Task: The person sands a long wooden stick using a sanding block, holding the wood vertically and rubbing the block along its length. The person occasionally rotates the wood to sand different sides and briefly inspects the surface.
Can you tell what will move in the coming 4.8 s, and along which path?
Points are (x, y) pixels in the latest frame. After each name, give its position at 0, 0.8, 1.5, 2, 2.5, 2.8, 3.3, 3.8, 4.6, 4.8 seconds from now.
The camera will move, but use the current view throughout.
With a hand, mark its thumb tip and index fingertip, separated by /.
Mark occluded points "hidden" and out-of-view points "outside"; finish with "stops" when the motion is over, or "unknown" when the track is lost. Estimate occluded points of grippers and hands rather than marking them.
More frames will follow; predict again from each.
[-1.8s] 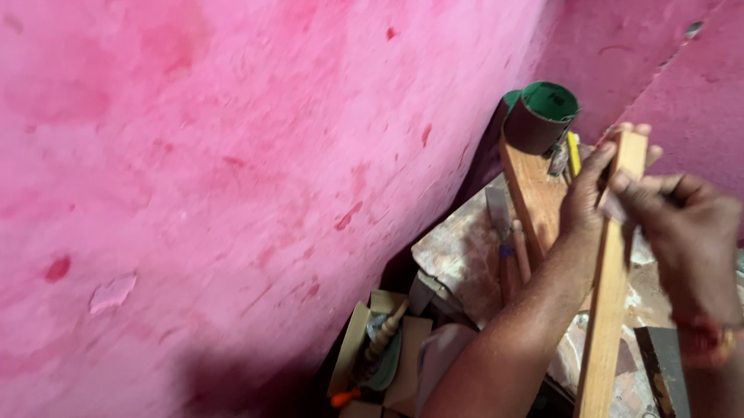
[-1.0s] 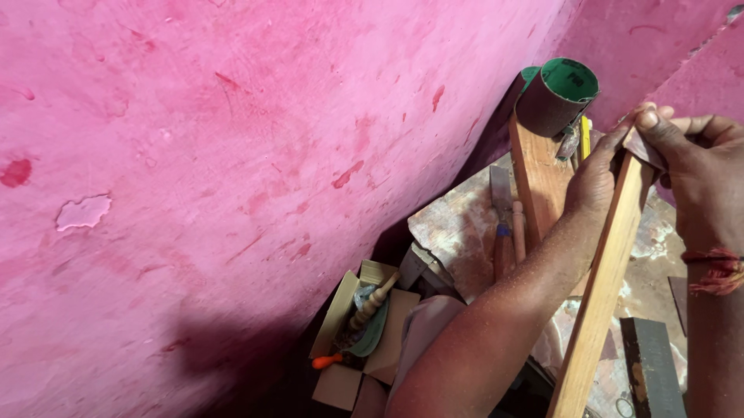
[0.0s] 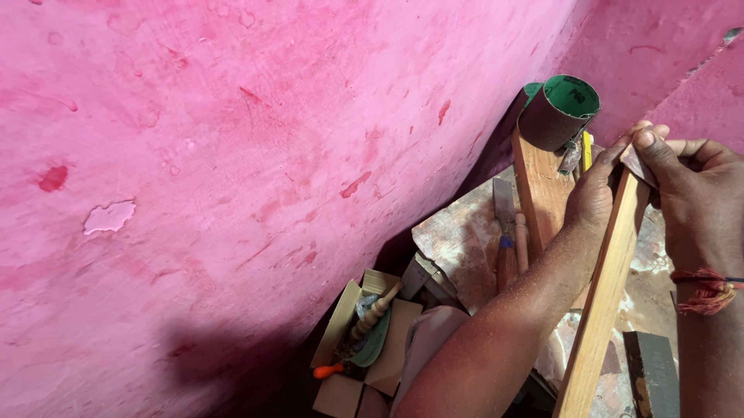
long pale wooden stick: (603, 307) (602, 298) (596, 290) (593, 284) (596, 298) (603, 292) (595, 292) (591, 294) (591, 292) (605, 293)
small folded sandpaper piece: (637, 165) (640, 167) (611, 238) (627, 181) (637, 176) (622, 255) (611, 255) (633, 179) (622, 219) (618, 273)
left hand: (619, 141)/(648, 128) (622, 150)/(646, 139) (611, 152)/(631, 140) (606, 155)/(633, 142) (607, 158)/(632, 145) (617, 157)/(643, 146) (621, 154)/(633, 143) (621, 154)/(628, 145) (625, 155)/(630, 148) (642, 154)/(646, 148)
right hand: (646, 135)/(652, 153) (655, 151)/(657, 163) (630, 212)/(632, 224) (647, 167)/(646, 183) (655, 160)/(654, 177) (641, 226)/(640, 240) (624, 233)/(624, 252) (650, 165)/(648, 180) (635, 204)/(639, 226) (634, 242)/(635, 265)

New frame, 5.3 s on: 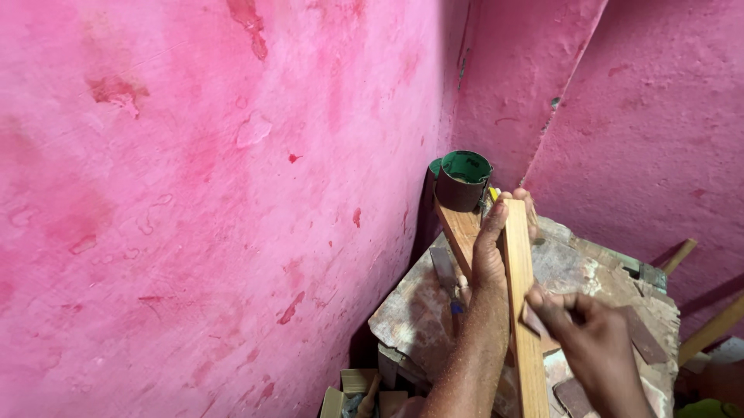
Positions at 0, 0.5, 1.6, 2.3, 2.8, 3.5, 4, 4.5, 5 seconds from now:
long pale wooden stick: (524, 325) (524, 326) (525, 328) (525, 330) (534, 330) (529, 333) (540, 331) (531, 337) (536, 342)
small folded sandpaper piece: (532, 318) (523, 251) (523, 222) (513, 233) (520, 219) (518, 223) (546, 394) (519, 301) (527, 305)
left hand: (502, 204)/(511, 194) (501, 207)/(508, 198) (498, 213)/(507, 199) (493, 219)/(505, 202) (494, 213)/(513, 196) (489, 218)/(509, 200) (497, 216)/(522, 197) (487, 217)/(512, 198) (494, 217)/(517, 195)
right hand: (533, 287)/(543, 307) (531, 241)/(538, 262) (529, 208)/(534, 220) (522, 223)/(529, 234) (527, 205)/(534, 215) (522, 207)/(529, 216) (548, 355)/(554, 361) (526, 289)/(537, 306) (534, 292)/(543, 306)

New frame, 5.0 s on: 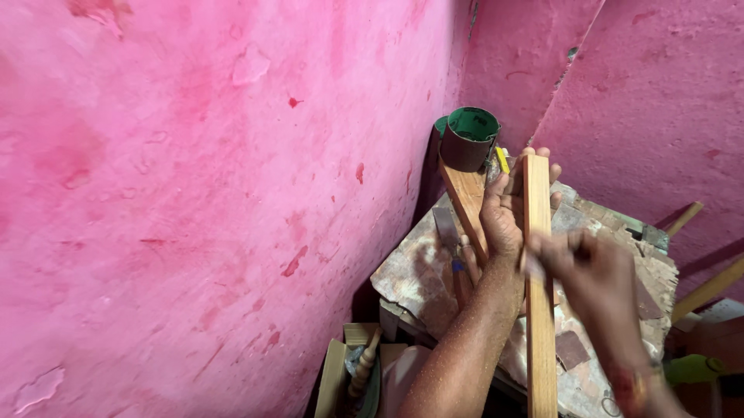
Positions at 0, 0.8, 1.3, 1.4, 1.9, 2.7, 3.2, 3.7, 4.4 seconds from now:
small folded sandpaper piece: (532, 265) (533, 264) (533, 388) (541, 393) (528, 228) (536, 222) (545, 375) (537, 291) (532, 200)
right hand: (541, 250)/(549, 265) (540, 245)/(549, 260) (539, 353)/(544, 364) (541, 367)/(548, 375) (531, 213)/(543, 225) (541, 206)/(544, 213) (551, 348)/(555, 358) (544, 280)/(553, 293) (535, 183)/(542, 196)

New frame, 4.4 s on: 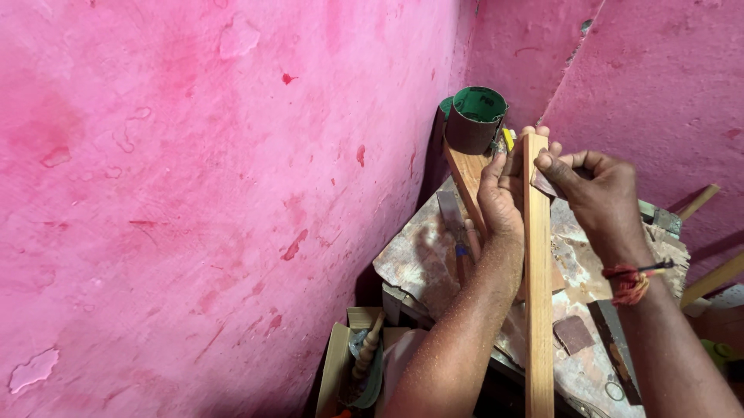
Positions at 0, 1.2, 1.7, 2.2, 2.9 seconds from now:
small folded sandpaper piece: (542, 183) (540, 283) (547, 196) (549, 337) (547, 220)
left hand: (501, 154)/(530, 131) (503, 155)/(532, 131) (509, 159)/(536, 133) (506, 152)/(533, 130) (517, 158)/(538, 130)
right hand: (545, 165)/(552, 179) (544, 261)/(555, 280) (552, 176)/(558, 189) (554, 302)/(557, 317) (552, 204)/(558, 219)

